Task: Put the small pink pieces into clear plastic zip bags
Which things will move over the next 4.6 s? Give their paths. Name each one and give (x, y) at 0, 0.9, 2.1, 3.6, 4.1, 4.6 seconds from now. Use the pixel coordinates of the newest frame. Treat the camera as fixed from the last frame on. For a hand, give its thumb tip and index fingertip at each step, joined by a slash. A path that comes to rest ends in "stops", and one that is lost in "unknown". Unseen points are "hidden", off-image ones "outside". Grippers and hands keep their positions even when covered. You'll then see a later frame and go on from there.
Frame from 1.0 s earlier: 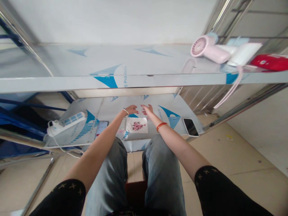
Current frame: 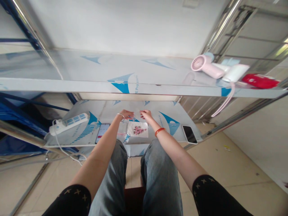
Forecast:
right hand: (140, 111)/(140, 113) (135, 116)/(136, 117) (138, 118)/(138, 118) (138, 115)/(138, 115) (137, 116)/(137, 116) (137, 117)/(135, 118)

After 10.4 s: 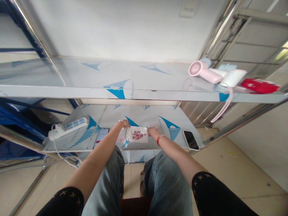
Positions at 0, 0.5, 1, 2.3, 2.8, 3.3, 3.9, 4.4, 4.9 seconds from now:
small clear zip bag: (129, 125) (132, 121) (136, 117) (136, 116) (136, 117) (136, 117) (136, 117) (136, 117) (133, 118)

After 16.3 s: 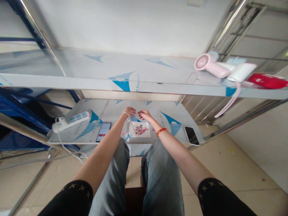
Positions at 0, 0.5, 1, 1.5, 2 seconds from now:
left hand: (136, 110)/(136, 111) (134, 104)/(132, 106) (134, 115)/(134, 115) stops
right hand: (139, 113)/(138, 114) (135, 120)/(135, 121) (140, 114)/(139, 115) stops

